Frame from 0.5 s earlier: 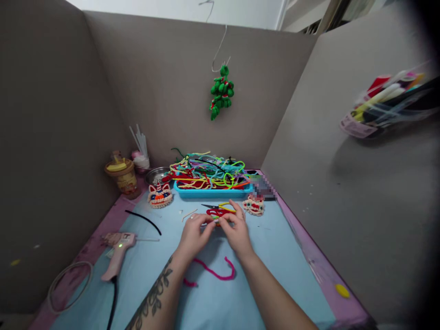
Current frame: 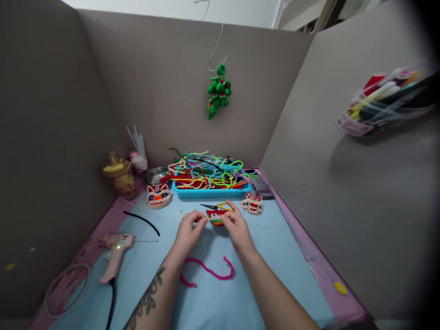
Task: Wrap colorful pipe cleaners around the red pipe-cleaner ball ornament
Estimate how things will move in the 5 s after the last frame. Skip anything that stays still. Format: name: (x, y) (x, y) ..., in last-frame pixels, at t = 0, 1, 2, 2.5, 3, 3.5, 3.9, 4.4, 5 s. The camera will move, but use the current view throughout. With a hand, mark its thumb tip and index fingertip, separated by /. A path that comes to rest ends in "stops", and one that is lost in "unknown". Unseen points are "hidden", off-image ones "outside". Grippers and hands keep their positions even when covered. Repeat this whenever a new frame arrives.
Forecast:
red pipe-cleaner ball with colorful stripes: (216, 219) (215, 224) (215, 225) (212, 223) (206, 213) (209, 215) (212, 219) stops
left hand: (206, 219)/(207, 223) (209, 222)/(208, 225) (209, 220)/(209, 225) (205, 215)/(204, 223) (198, 213)/(195, 214) (199, 211)/(199, 214) (206, 218)/(209, 221) (211, 222)/(214, 224) (207, 219)/(209, 224)
right hand: (222, 216)/(221, 223) (220, 216)/(220, 222) (212, 231)/(208, 221) (217, 224)/(218, 210) (219, 216)/(216, 215) (221, 217)/(221, 210) (220, 220)/(216, 216) (219, 220)/(215, 223) (220, 218)/(218, 216)

